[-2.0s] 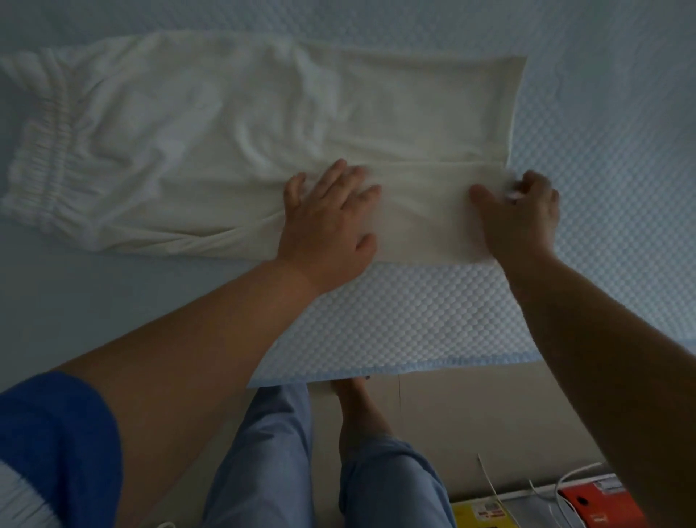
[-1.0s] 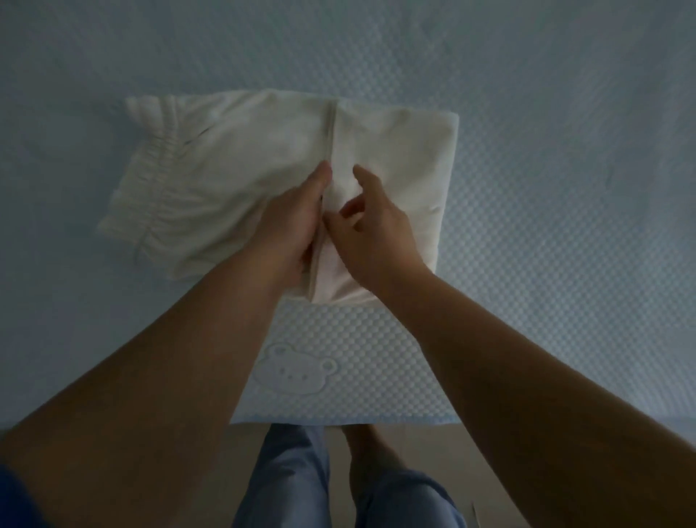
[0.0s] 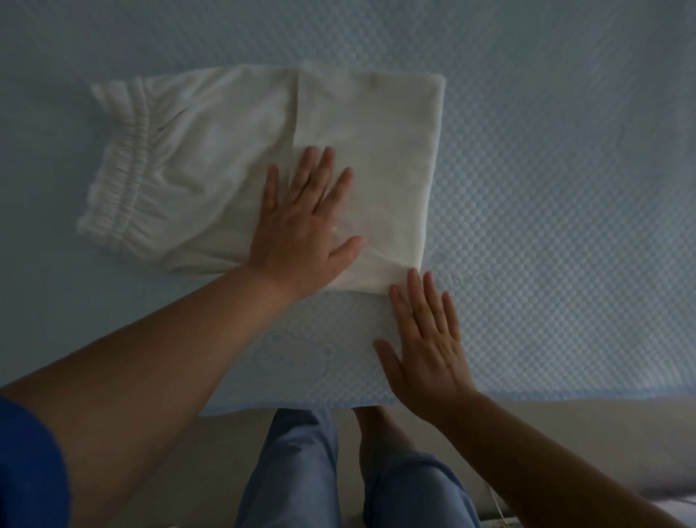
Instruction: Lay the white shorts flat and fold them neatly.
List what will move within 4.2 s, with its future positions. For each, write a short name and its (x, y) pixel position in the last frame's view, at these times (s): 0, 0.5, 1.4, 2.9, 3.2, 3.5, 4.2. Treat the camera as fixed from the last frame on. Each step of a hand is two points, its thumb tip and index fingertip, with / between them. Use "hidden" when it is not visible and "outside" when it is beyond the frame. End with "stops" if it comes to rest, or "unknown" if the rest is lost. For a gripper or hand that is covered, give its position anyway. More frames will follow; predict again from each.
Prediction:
white shorts: (285, 169) (285, 169) (339, 151) (209, 198) (84, 157) outside outside
left hand: (361, 238)/(345, 172) (307, 248)/(294, 210) (333, 201)/(315, 153) (90, 228)/(99, 224) outside outside outside
right hand: (376, 335)/(395, 279) (372, 309)/(397, 249) (375, 252)/(393, 213) (155, 219)/(194, 213) outside unknown

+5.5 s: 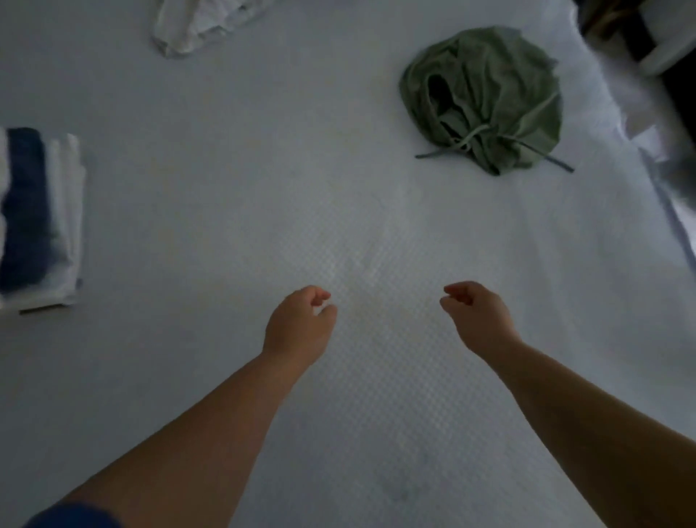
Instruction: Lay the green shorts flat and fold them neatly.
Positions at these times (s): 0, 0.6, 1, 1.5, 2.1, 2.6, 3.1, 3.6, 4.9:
green shorts: (484, 98) (489, 116) (511, 168) hidden hidden hidden hidden hidden (428, 390)
left hand: (326, 309)/(322, 299) (405, 271)/(386, 236) (405, 269)/(382, 233) (549, 451)/(522, 447) unknown
right hand: (438, 301)/(438, 292) (478, 169)/(494, 152) (485, 257)/(476, 259) outside unknown

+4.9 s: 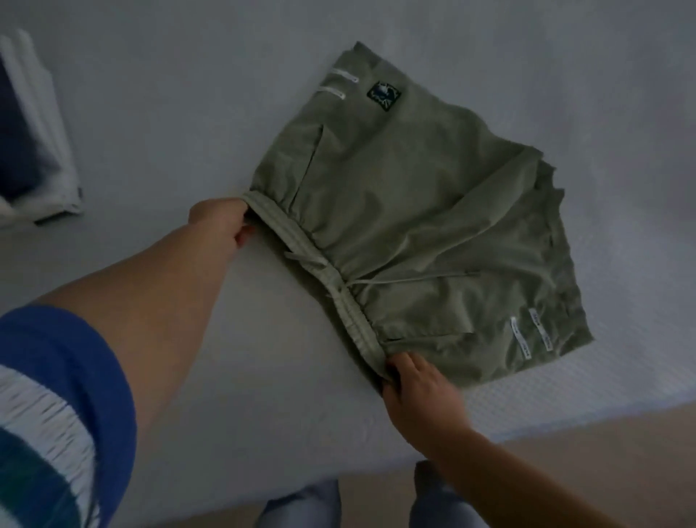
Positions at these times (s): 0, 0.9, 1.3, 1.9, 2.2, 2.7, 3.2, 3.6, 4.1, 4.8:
green shorts: (424, 229) (363, 248) (387, 255) (348, 220) (335, 189) (323, 178) (324, 178) (312, 183) (419, 379) (348, 286)
left hand: (248, 207)/(250, 209) (328, 407)/(329, 388) (350, 404)/(340, 382) (319, 329)/(312, 326) (242, 213)/(236, 218) (208, 186)/(207, 198) (225, 195)/(214, 198) (203, 218)/(178, 214) (245, 337)/(239, 332) (273, 256)/(261, 240)
right hand: (380, 370)/(381, 353) (432, 400)/(426, 367) (482, 383)/(463, 340) (464, 250)/(443, 251) (368, 105)/(351, 109) (303, 90)/(285, 65) (320, 80)/(312, 67) (419, 82)/(410, 72) (542, 236)/(531, 250) (426, 231)/(427, 209)

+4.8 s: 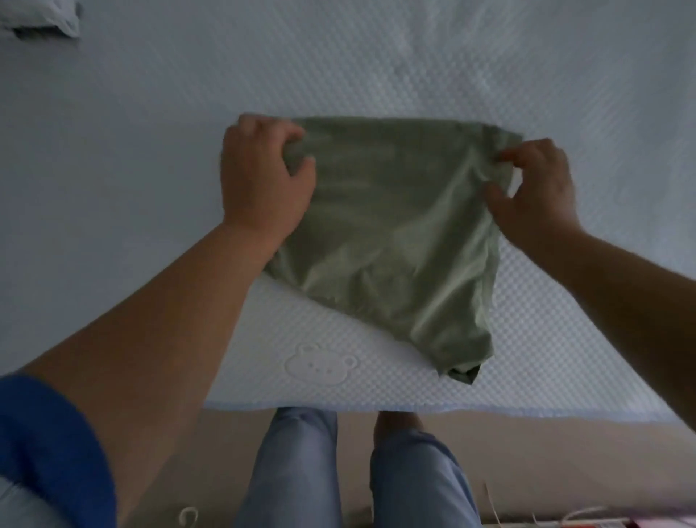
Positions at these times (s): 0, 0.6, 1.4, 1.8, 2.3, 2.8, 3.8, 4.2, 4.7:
green shorts: (381, 223) (375, 216) (389, 242) (386, 246) (384, 243) (380, 241) (371, 203) stops
left hand: (310, 163)/(299, 139) (380, 334)/(381, 303) (436, 362)/(445, 356) (424, 372)/(427, 375) (426, 369)/(438, 355) (431, 372)/(435, 363) (457, 244)/(434, 237) (438, 278)/(445, 258) (441, 257)/(447, 218)
right hand: (484, 188)/(493, 164) (452, 396)/(463, 352) (482, 380)/(485, 382) (456, 398)/(474, 369) (486, 367)/(496, 367) (483, 378)/(485, 349) (493, 234)/(485, 231) (494, 238)/(506, 234) (460, 246)/(469, 234)

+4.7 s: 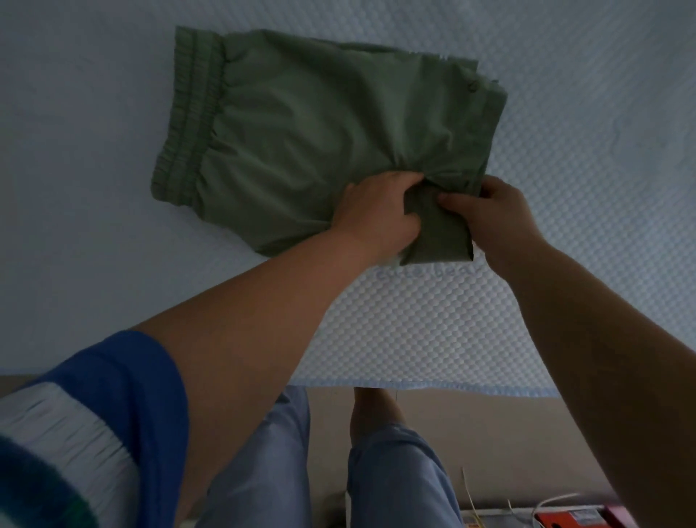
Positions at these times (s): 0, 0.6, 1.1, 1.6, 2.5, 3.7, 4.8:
green shorts: (332, 142) (270, 122) (220, 131) (235, 133) outside outside outside
left hand: (412, 209)/(421, 166) (255, 81)/(267, 107) (169, 151)/(179, 126) (193, 155)/(154, 134) outside outside outside
right hand: (435, 197)/(444, 183) (198, 147)/(231, 85) (228, 235)/(242, 203) (203, 288)/(214, 249) outside outside outside

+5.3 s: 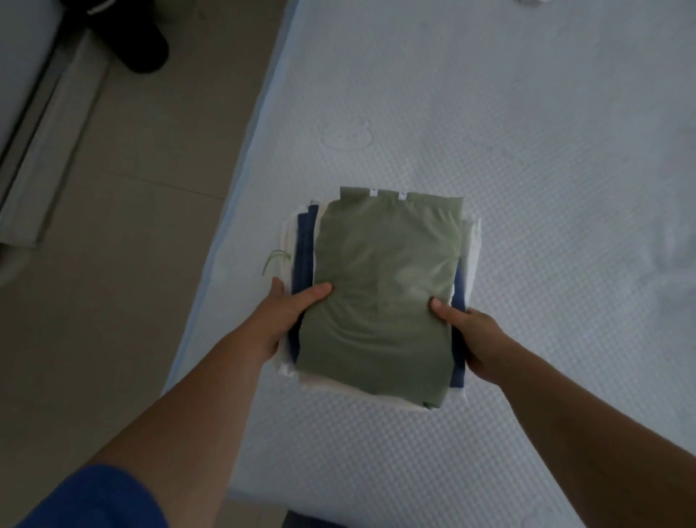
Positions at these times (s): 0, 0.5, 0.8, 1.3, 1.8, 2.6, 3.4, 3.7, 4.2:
green shorts: (383, 294) (610, 491) hidden hidden hidden hidden hidden hidden hidden
stack of folded navy and white clothes: (378, 305) (492, 412) outside hidden hidden outside hidden hidden outside
left hand: (334, 278)/(281, 279) (527, 475)/(425, 388) unknown
right hand: (427, 303)/(427, 310) outside unknown

